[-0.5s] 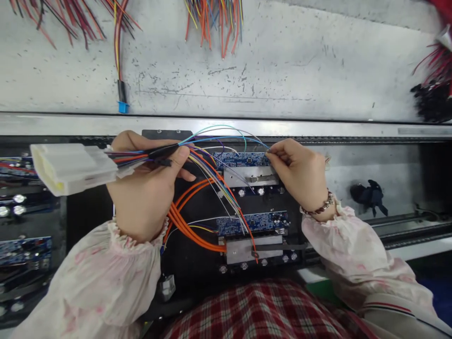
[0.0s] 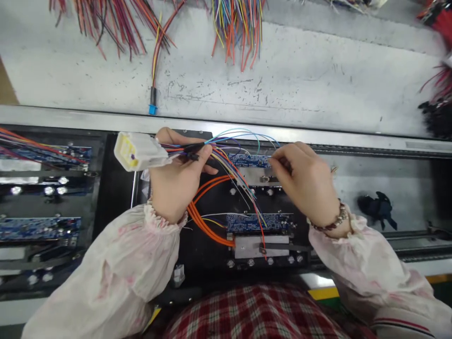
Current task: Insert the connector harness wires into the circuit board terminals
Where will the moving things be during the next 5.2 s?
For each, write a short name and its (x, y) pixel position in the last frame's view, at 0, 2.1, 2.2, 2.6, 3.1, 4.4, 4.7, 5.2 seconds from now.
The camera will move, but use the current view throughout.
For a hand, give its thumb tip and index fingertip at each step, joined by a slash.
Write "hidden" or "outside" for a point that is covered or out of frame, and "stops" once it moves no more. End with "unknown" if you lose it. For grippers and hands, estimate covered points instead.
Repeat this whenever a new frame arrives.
multicolored wire harness with white connectors: (182, 151) (192, 172) (188, 165) (186, 157) (185, 158) (192, 160) stops
left hand: (214, 148)/(193, 149) (212, 151)/(190, 157) (217, 154)/(192, 157) (220, 144)/(198, 152) (219, 147)/(198, 150) (220, 149)/(201, 149) stops

